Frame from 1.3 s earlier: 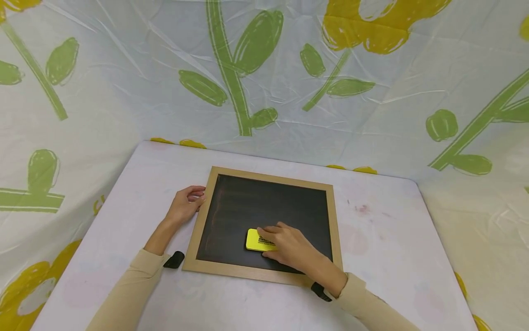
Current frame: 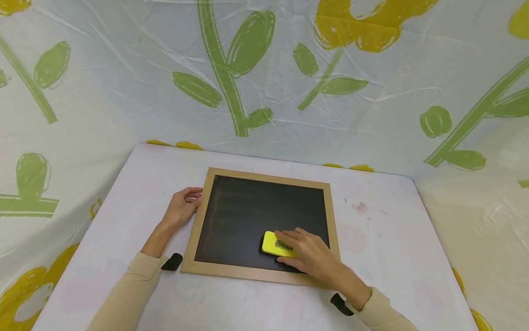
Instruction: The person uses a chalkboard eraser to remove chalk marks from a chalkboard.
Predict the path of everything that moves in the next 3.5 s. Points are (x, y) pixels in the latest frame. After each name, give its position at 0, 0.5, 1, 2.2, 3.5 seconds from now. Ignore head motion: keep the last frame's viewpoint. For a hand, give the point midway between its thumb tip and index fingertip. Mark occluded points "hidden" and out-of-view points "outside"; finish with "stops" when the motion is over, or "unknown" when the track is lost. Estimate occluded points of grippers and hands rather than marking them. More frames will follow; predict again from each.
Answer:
yellow chalkboard eraser: (279, 245) (293, 237) (312, 223) (346, 206) (371, 214)
right hand: (285, 247) (299, 239) (319, 226) (355, 207) (379, 213)

